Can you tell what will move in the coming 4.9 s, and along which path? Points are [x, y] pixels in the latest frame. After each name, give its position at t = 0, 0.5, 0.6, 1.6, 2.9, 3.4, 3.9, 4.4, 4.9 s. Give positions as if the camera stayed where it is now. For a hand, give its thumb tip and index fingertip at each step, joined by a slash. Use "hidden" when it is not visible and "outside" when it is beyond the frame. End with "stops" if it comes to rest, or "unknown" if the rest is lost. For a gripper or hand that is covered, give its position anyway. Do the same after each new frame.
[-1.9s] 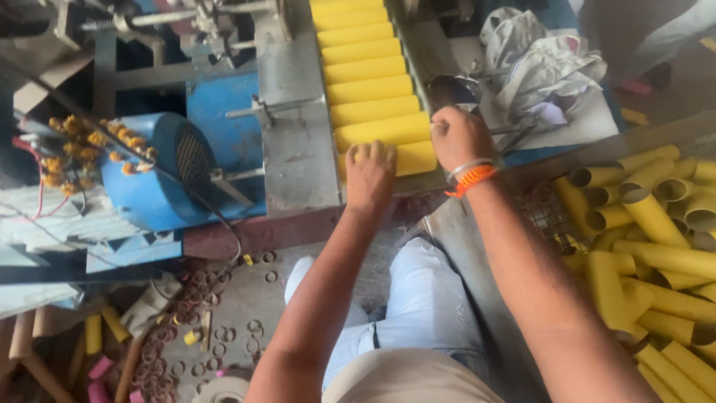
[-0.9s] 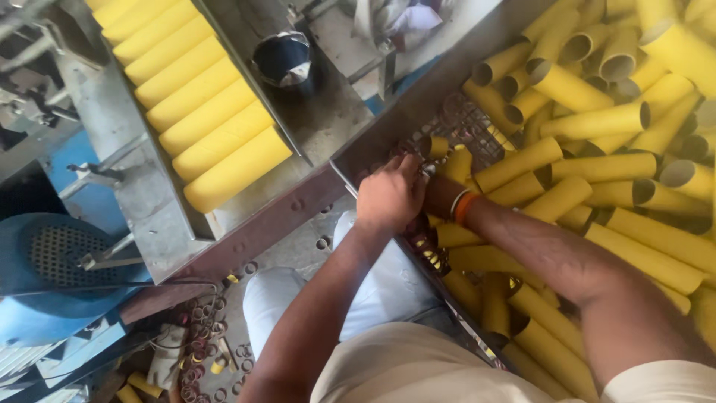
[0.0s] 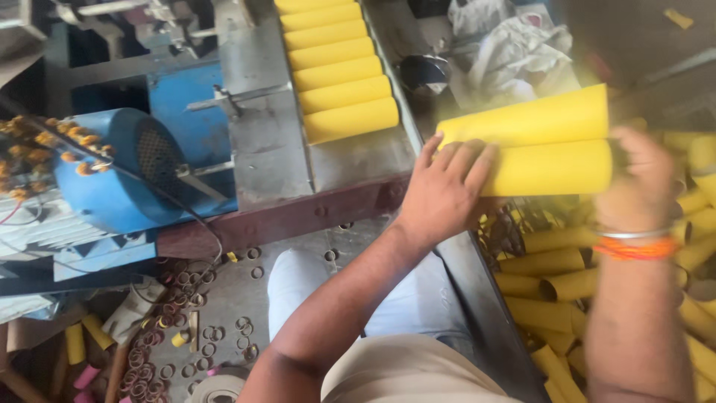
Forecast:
pair of yellow cardboard tubes: [528, 143] [425, 134] [404, 135] [333, 46] stops
pair of yellow cardboard tubes: hidden hidden hidden hidden [565, 153] [409, 138] [352, 138] [346, 99] [346, 99]
left hand: [495, 204]/[492, 146] [412, 178]/[397, 134] [383, 168]/[375, 130] [505, 234]/[520, 208] [496, 221]/[495, 177] [403, 179]/[399, 137] [344, 159]/[349, 134] [500, 221]/[514, 199] [501, 240]/[500, 220]
right hand: [581, 149]/[582, 140] [473, 134]/[471, 123] [455, 130]/[448, 113] [512, 274]/[519, 262] [636, 171]/[640, 146] [459, 124]/[458, 111] [429, 122]/[424, 112] [502, 265]/[506, 253] [485, 267]/[496, 251]

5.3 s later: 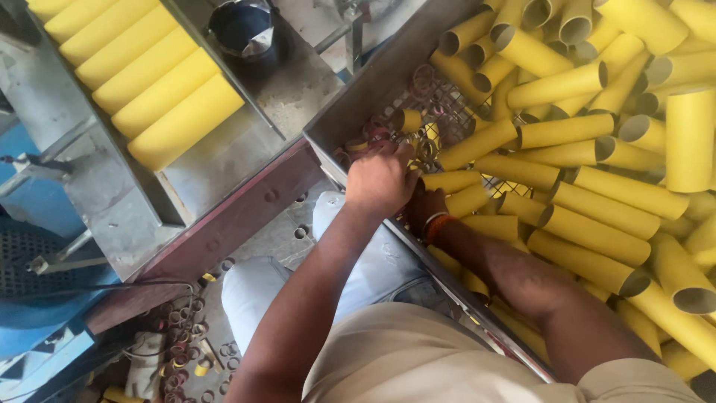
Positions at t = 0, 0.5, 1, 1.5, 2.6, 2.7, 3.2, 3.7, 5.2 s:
pair of yellow cardboard tubes: hidden hidden [391, 79] [229, 120] [220, 148] [208, 143] [118, 59] stops
pair of yellow cardboard tubes: hidden hidden hidden hidden hidden hidden hidden [468, 132] [159, 115]
left hand: [418, 173]/[408, 156] [416, 173]/[407, 157] [378, 176]/[343, 113] [228, 166]/[192, 130] [255, 144]/[222, 102] [282, 144]/[260, 103] [406, 176]/[403, 155] [423, 186]/[408, 133] [403, 173]/[400, 144]
right hand: [403, 219]/[408, 196] [423, 199]/[430, 179] [430, 75]/[427, 30] [257, 88]/[226, 68] [468, 148]/[470, 136] [458, 159]/[460, 138] [455, 148]/[449, 130] [524, 112]/[528, 97] [485, 197]/[491, 179]

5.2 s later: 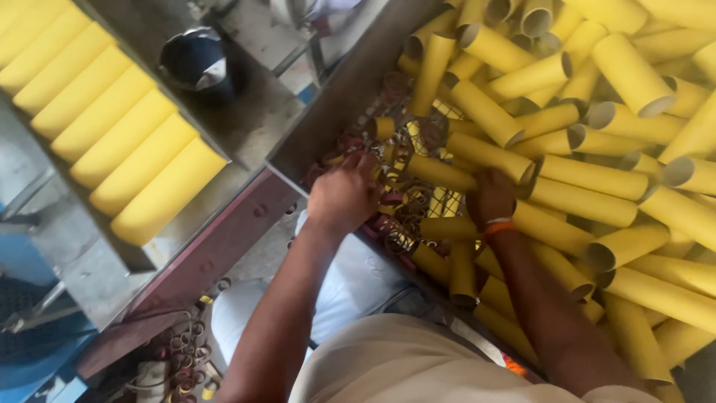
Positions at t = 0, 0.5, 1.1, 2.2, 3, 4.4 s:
pair of yellow cardboard tubes: [468, 167] [450, 160] [424, 104] [182, 180] [52, 117] [52, 117]
left hand: [380, 186]/[374, 157] [376, 182]/[369, 160] [373, 190]/[358, 145] [213, 213]/[169, 173] [368, 205]/[360, 182] [247, 210]/[200, 170]
right hand: [469, 193]/[473, 175] [490, 148]/[505, 141] [466, 103]/[487, 59] [322, 117]/[322, 103] [398, 191]/[392, 185] [253, 160]/[251, 152]

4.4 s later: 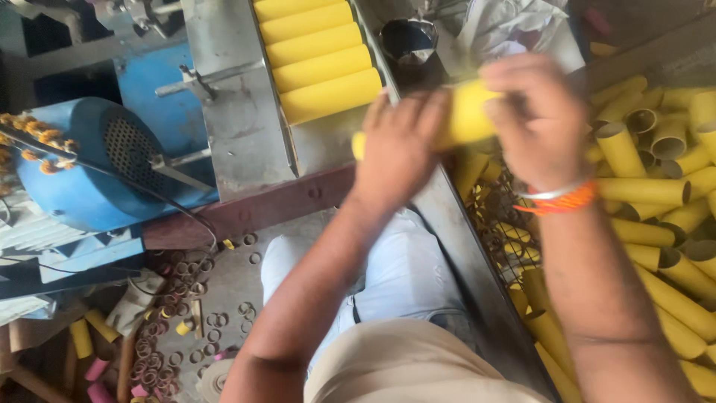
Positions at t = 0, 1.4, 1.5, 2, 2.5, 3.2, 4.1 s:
pair of yellow cardboard tubes: [442, 121] [308, 48] stops
pair of yellow cardboard tubes: hidden [540, 233] [545, 234] [596, 179] [316, 104] [321, 78] [321, 78]
left hand: [437, 144]/[443, 92] [478, 167]/[482, 156] [464, 175]/[470, 165] [320, 321]/[318, 320] [350, 167]/[333, 129] [434, 174]/[441, 135] [472, 223]/[474, 210]
right hand: [508, 99]/[517, 91] [559, 241]/[580, 237] [570, 246]/[600, 246] [638, 182]/[648, 175] [369, 70]/[369, 51] [509, 235]/[516, 227] [494, 193]/[495, 178]

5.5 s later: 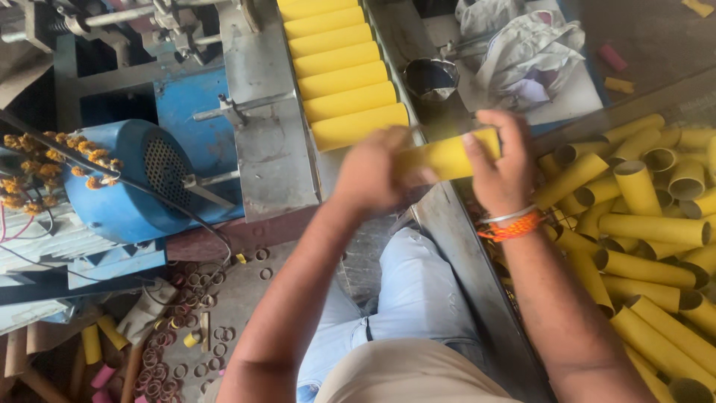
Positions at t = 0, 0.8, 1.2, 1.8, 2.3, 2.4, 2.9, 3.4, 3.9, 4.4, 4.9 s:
yellow cardboard tube: [442, 159] [366, 108] stops
pair of yellow cardboard tubes: hidden hidden hidden [525, 257] [561, 238] [585, 226] [372, 137] [369, 149] [351, 113] stops
pair of yellow cardboard tubes: hidden hidden hidden hidden hidden hidden hidden hidden hidden [618, 240] [549, 175]
left hand: [416, 173]/[402, 126] [431, 181]/[444, 155] [513, 237]/[521, 216] [513, 235]/[514, 215] [541, 241]/[534, 190] [560, 241]/[550, 175] [381, 176]/[380, 107] [358, 178]/[369, 129] [502, 261]/[523, 234] [518, 251]/[528, 234] [523, 246]/[541, 187]
right hand: [468, 137]/[482, 115] [538, 255]/[541, 250] [510, 257]/[533, 237] [530, 245]/[542, 231] [558, 229]/[570, 203] [599, 227]/[613, 194] [399, 118]/[407, 96] [543, 200]/[547, 193] [609, 256]/[655, 260] [644, 242]/[654, 229] [606, 180]/[613, 163]

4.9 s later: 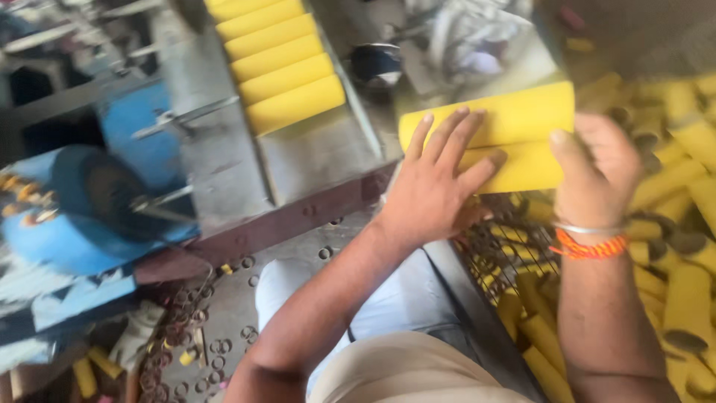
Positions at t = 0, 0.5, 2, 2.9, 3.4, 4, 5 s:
pair of yellow cardboard tubes: [492, 140] [301, 139] [285, 82] stops
pair of yellow cardboard tubes: hidden hidden hidden [324, 143] [315, 144] [299, 117] [299, 117]
left hand: [479, 214]/[486, 153] [318, 170]/[312, 127] [480, 227]/[473, 210] [368, 169]/[340, 116] [324, 184]/[316, 138] [477, 224]/[473, 204] [479, 231]/[472, 209]
right hand: [550, 137]/[554, 119] [351, 100]/[351, 88] [500, 206]/[508, 200] [396, 124]/[376, 105] [507, 149]/[506, 138] [501, 230]/[517, 212] [461, 240]/[463, 234]

